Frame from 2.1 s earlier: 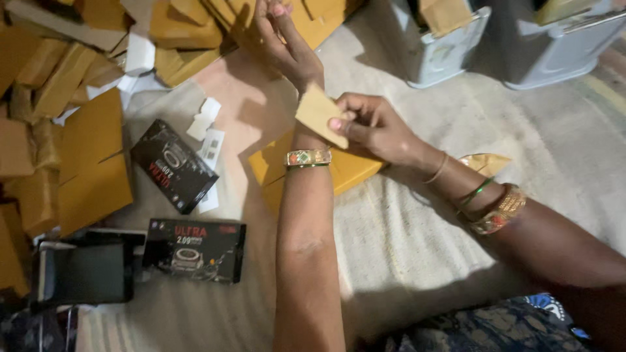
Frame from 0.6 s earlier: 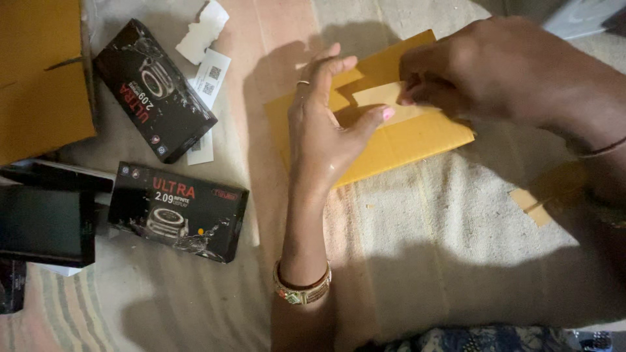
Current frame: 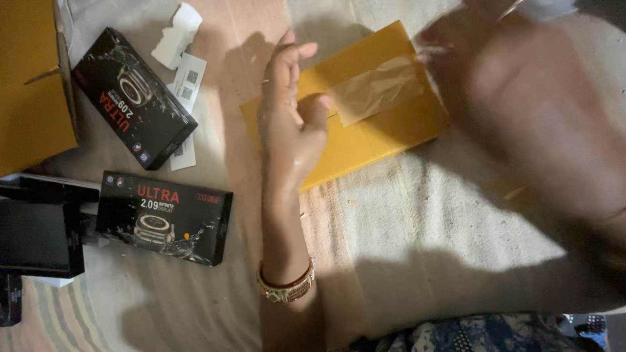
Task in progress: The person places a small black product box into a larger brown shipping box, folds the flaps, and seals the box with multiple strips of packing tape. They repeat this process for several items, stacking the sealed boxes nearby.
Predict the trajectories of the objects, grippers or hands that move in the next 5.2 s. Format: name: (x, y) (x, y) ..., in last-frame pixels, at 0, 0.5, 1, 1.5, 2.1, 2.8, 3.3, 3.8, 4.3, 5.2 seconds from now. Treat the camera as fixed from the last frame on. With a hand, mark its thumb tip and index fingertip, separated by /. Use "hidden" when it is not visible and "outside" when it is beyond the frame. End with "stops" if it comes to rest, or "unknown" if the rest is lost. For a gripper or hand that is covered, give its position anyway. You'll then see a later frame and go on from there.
strip of brown packing tape: outside outside outside outside outside outside outside outside (344, 51) (298, 113)
left hand: (321, 103)/(313, 48) (295, 94)/(294, 49) (291, 64)/(285, 44) (302, 37)/(297, 29) (479, 14)/outside (476, 11)/outside outside outside (208, 35)/(239, 16) (278, 104)/(271, 126)
right hand: (414, 101)/(416, 60) (334, 181)/(370, 70) (315, 200)/(316, 97) (321, 157)/(356, 53) (364, 126)/(364, 119) outside (565, 26)/(575, 26) outside (340, 70)/(320, 55) (336, 99)/(344, 87)

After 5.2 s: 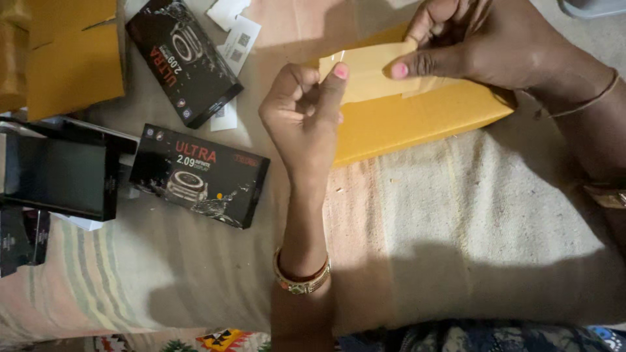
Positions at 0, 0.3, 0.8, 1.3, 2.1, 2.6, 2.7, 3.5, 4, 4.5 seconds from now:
yellow-brown shipping box: (401, 106) (401, 106) (401, 106) (401, 106) (384, 90) (410, 69) (409, 74) (415, 78) (448, 79) (448, 79)
strip of brown packing tape: (370, 72) (361, 84) (364, 88) (361, 89) (366, 89) (372, 87) (374, 86) (387, 80) stops
left hand: (339, 69)/(327, 93) (337, 78)/(326, 96) (343, 93)/(330, 102) (346, 95)/(319, 90) (417, 145)/(317, 86) (389, 135)/(295, 93) (387, 151)/(293, 97) (429, 132)/(288, 69) outside outside
right hand: (397, 73)/(406, 62) (394, 77)/(401, 71) (387, 84)/(400, 77) (393, 87)/(420, 30) (419, 44)/(415, 27) (283, 83)/(290, 13) (291, 63)/(297, 17) outside outside outside

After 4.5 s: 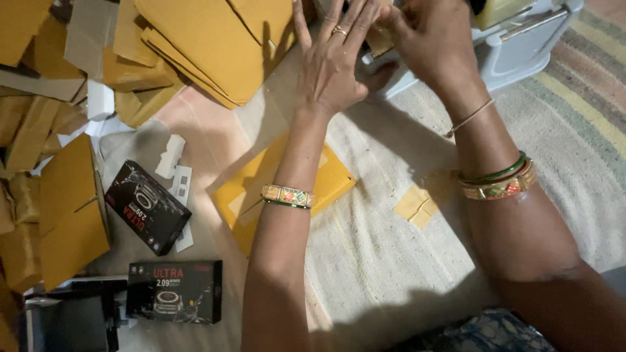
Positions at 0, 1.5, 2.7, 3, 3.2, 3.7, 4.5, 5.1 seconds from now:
yellow-brown shipping box: (284, 188) (271, 195) (235, 220) (235, 216) (237, 216) (235, 219) (243, 197) (215, 205)
strip of brown packing tape: (379, 35) (292, 134) (281, 237) (237, 217) (213, 215) (215, 201) (228, 195) (210, 184)
left hand: (374, 68)/outside (255, 192)/(235, 196) (272, 184)/(230, 149) (279, 209)/(226, 153) (287, 212)/(226, 152) (271, 177)/(229, 163) (272, 195)/(248, 188) (209, 191)/(220, 180)
right hand: (379, 14)/(402, 23) (317, 128)/(310, 121) (347, 176)/(334, 156) (303, 169)/(286, 150) (288, 164)/(271, 147) (301, 152)/(275, 132) (272, 222)/(253, 167) (264, 144)/(249, 130)

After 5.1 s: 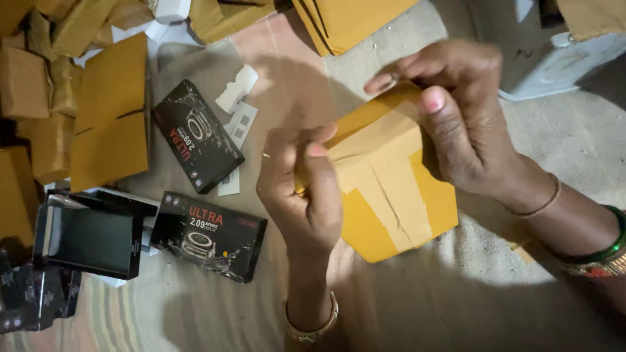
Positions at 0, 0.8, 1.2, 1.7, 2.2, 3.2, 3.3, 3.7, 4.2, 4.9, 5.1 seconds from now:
yellow-brown shipping box: (381, 176) (386, 191) (393, 197) (393, 192) (406, 192) (392, 197) (393, 196) (393, 202) (358, 176) (359, 181) (354, 162)
strip of brown packing tape: (370, 145) (368, 125) (357, 133) (369, 145) (379, 137) (372, 146) (373, 145) (364, 120) (346, 105) (328, 91) (328, 91)
left hand: (317, 147)/(329, 137) (329, 139)/(331, 125) (321, 135)/(323, 126) (379, 165)/(351, 130) (337, 147)/(341, 128) (380, 172)/(344, 157) (374, 169)/(344, 158) (336, 150)/(322, 131) (306, 100)/(308, 102) (303, 101)/(305, 95) (305, 91)/(302, 91)
right hand: (425, 113)/(401, 88) (414, 84)/(400, 89) (368, 141)/(357, 115) (411, 138)/(394, 116) (434, 109)/(419, 103) (417, 151)/(397, 129) (423, 128)/(406, 120) (413, 101)/(391, 92) (301, 86)/(281, 36) (338, 162)/(321, 109) (354, 179)/(336, 130)

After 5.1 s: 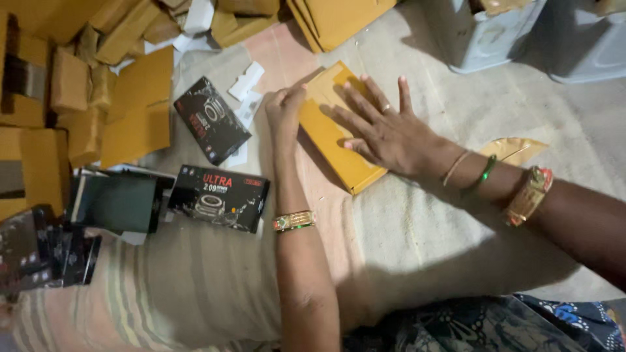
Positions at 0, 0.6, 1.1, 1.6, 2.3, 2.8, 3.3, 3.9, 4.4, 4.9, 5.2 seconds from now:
yellow-brown shipping box: (342, 127) (346, 129) (346, 129) (346, 129) (346, 129) (346, 129) (346, 129) (347, 137) (387, 104) (338, 118) (315, 120)
strip of brown packing tape: (504, 6) (504, 6) (504, 6) (504, 6) outside (500, 24) (501, 52) (525, 31) (539, 25) (397, 69) (325, 81)
left hand: (303, 87)/(301, 89) (343, 49)/(322, 51) (329, 82)/(315, 91) (309, 93)/(285, 88) (442, 42)/outside (449, 49)/outside (414, 84)/(405, 54) (354, 164)/(372, 142) (396, 97)/(403, 45) (347, 96)/(322, 54) (337, 118)/(287, 62)
right hand: (343, 143)/(327, 107) (351, 145)/(352, 106) (352, 144)/(350, 107) (350, 141)/(357, 101) outside/(504, 4) (501, 46)/(501, 60) (507, 68)/(522, 64) (513, 46)/(522, 37) (529, 32)/(542, 32) (427, 69)/(430, 56) (352, 77)/(359, 56)

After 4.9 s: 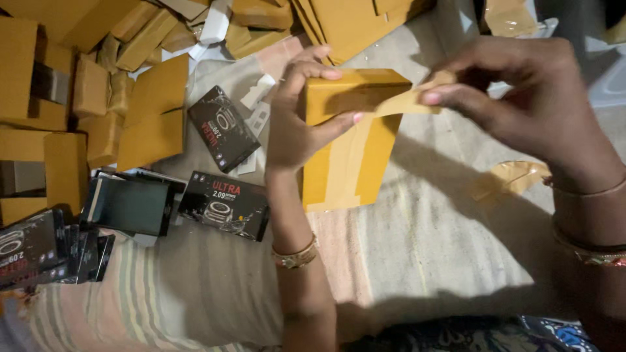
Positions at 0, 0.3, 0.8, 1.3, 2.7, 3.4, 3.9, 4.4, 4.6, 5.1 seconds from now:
yellow-brown shipping box: (347, 139) (321, 140) (322, 143) (323, 149) (301, 131) (314, 145) (309, 142) (334, 136) (362, 118) (359, 132)
strip of brown packing tape: (406, 101) (329, 108) (317, 117) (320, 110) (290, 105) (302, 118) (299, 135) (334, 92) hidden hidden
left hand: (357, 116)/(333, 77) (346, 138)/(300, 84) (350, 128)/(306, 101) (333, 133)/(309, 109) (269, 130)/(259, 109) (261, 134)/(282, 130) (331, 162)/(303, 130) (335, 152)/(286, 106) (341, 144)/(323, 118) (340, 145)/(338, 131)
right hand: (435, 100)/(439, 86) (362, 103)/(370, 83) (349, 107)/(356, 93) (389, 110)/(415, 60) (331, 161)/(313, 134) (340, 146)/(342, 113) (340, 175)/(324, 146) (364, 120)/(354, 91) (395, 88)/(400, 74) (339, 72)/(340, 45)

